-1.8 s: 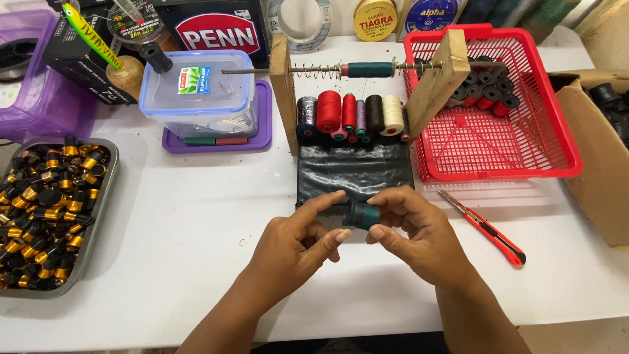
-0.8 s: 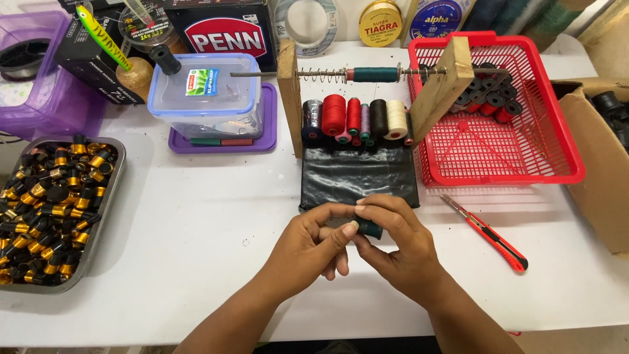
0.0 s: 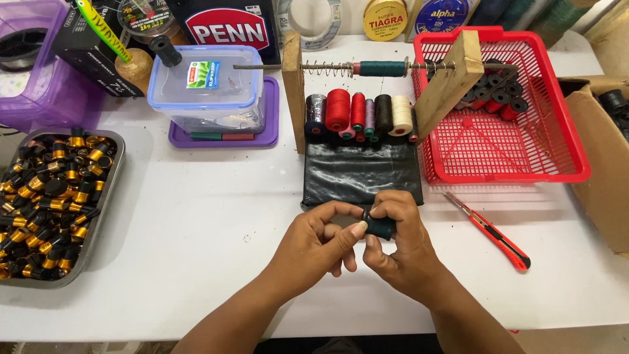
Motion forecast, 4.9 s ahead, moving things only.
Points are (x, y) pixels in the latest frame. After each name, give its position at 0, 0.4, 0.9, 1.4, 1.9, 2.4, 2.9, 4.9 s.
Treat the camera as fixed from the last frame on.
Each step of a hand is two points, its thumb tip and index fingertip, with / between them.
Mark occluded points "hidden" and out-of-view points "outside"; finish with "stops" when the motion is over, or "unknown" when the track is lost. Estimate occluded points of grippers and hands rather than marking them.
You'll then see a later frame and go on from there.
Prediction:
black cap wrapped in teal thread: (378, 225) (374, 228) (377, 228) (381, 222) (383, 222) (371, 218) (369, 218) (339, 189)
left hand: (363, 227)/(366, 222) (361, 226)/(366, 222) (362, 229)/(366, 223) (367, 232)/(368, 216) (369, 233)/(368, 219) (357, 220)/(359, 219) (355, 220)/(358, 218) (324, 190)/(329, 194)

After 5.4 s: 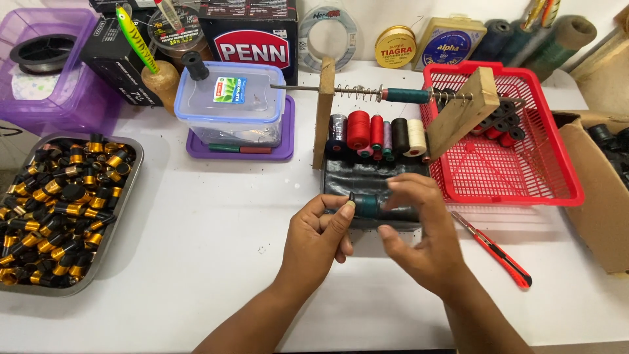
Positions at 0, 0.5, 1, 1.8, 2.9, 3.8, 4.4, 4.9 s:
black cap wrapped in teal thread: (364, 205) (370, 211) (369, 210) (368, 204) (379, 221) (395, 191) (430, 174) (432, 174)
left hand: (351, 206)/(353, 208) (357, 212)/(359, 214) (356, 209)/(358, 214) (356, 215)/(354, 202) (365, 236)/(366, 205) (365, 227)/(362, 205) (353, 216)/(347, 211) (361, 225)/(357, 226)
right hand: (383, 232)/(389, 196) (371, 219)/(370, 203) (371, 223)/(370, 200) (364, 231)/(380, 177) (384, 239)/(386, 209) (401, 206)/(409, 183) (430, 189)/(443, 165) (441, 185)/(446, 171)

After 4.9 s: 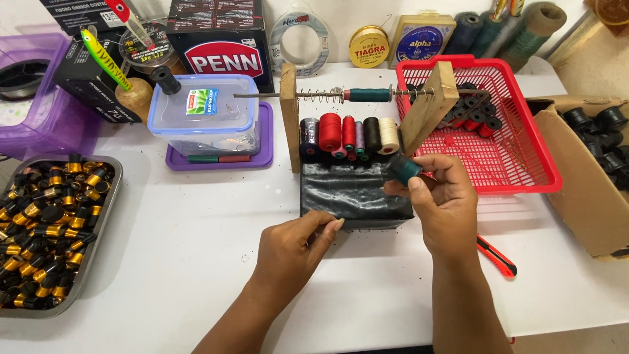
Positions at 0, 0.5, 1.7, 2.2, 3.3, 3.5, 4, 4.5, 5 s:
black cap wrapped in teal thread: (404, 169) (403, 176) (339, 278) (338, 219) (377, 177) (381, 179) (382, 188) (374, 205) (343, 292)
left hand: (337, 225)/(333, 226) (336, 225)/(333, 224) (284, 201)/(288, 179) (286, 214)/(290, 201) (319, 228)/(324, 220) (320, 224)/(325, 217) (327, 224)/(330, 216) (326, 222)/(330, 213) (298, 210)/(308, 195)
right hand: (414, 180)/(417, 165) (422, 181)/(416, 169) (358, 280)/(344, 267) (348, 236)/(343, 218) (378, 200)/(390, 176) (383, 198)/(394, 177) (398, 196)/(395, 182) (396, 209)/(385, 197) (362, 293)/(349, 276)

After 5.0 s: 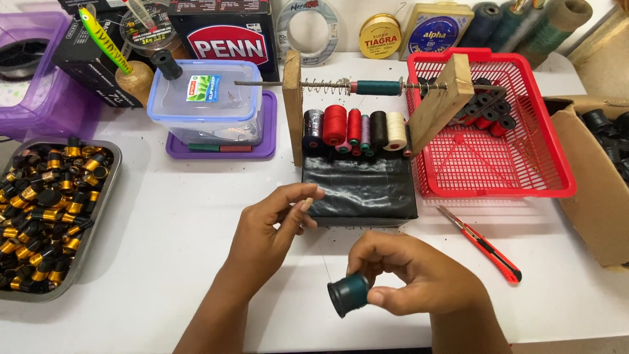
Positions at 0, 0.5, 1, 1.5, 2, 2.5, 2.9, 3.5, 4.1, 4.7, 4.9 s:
black cap wrapped in teal thread: (349, 294) (339, 256) (365, 194) (386, 181) (390, 185) (387, 199) (358, 270) (331, 272) (351, 199) (367, 191) (375, 187)
left hand: (306, 207)/(316, 191) (287, 209)/(294, 185) (298, 225)/(304, 226) (308, 225)/(313, 226) (317, 219)/(318, 217) (317, 216)/(322, 210) (316, 217)/(326, 213) (298, 212)/(307, 188) (298, 215)/(306, 205) (306, 216)/(313, 208) (310, 217)/(317, 207)
right hand: (370, 297)/(356, 278) (351, 271)/(345, 250) (367, 217)/(375, 195) (383, 202)/(399, 182) (397, 204)/(406, 184) (403, 215)/(400, 194) (381, 279)/(364, 255) (347, 285)/(341, 267) (354, 223)/(362, 199) (366, 212)/(381, 191) (372, 210)/(389, 189)

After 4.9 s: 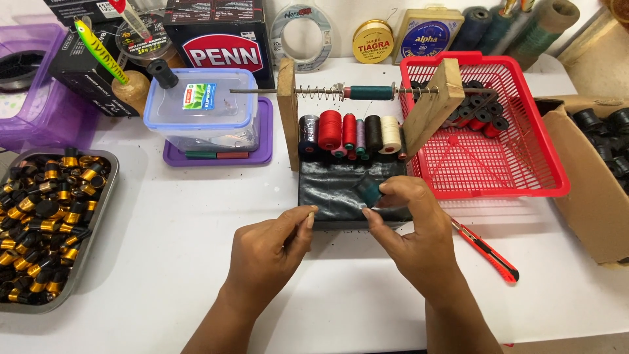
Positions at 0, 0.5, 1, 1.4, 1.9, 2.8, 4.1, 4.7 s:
black cap wrapped in teal thread: (370, 190) (376, 191) (379, 200) (374, 211) (345, 296) (351, 198) (371, 187) (378, 190)
left hand: (306, 221)/(313, 211) (315, 221)/(318, 208) (316, 223)/(318, 210) (317, 221)/(319, 208) (299, 217)/(310, 197) (295, 222)/(301, 218) (297, 225)/(306, 219) (310, 222)/(315, 215)
right hand: (367, 213)/(383, 191) (380, 214)/(394, 191) (391, 217)/(393, 196) (394, 225)/(388, 205) (368, 299)/(349, 279) (356, 220)/(363, 198) (368, 208)/(384, 188) (384, 209)/(396, 190)

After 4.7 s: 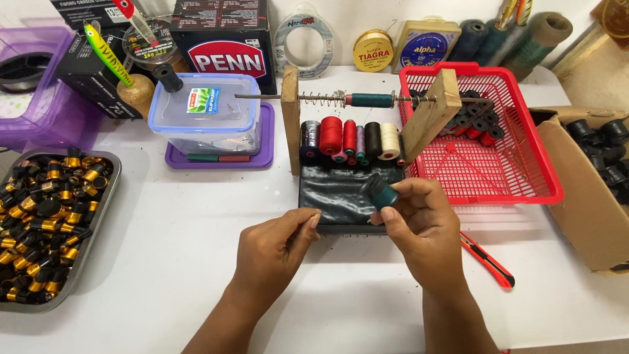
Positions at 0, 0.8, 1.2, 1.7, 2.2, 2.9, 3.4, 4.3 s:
black cap wrapped in teal thread: (379, 193) (380, 225) (360, 280) (334, 241) (350, 204) (363, 199) (372, 204) (333, 300)
left hand: (313, 223)/(318, 216) (316, 224)/(323, 213) (305, 217)/(312, 206) (297, 215)/(299, 204) (301, 224)/(303, 217) (312, 222)/(314, 216) (315, 222)/(317, 213) (294, 215)/(292, 187)
right hand: (385, 211)/(396, 193) (404, 235)/(389, 214) (382, 280)/(365, 262) (343, 259)/(340, 238) (351, 227)/(359, 205) (363, 221)/(378, 199) (382, 220)/(387, 200) (355, 307)/(341, 287)

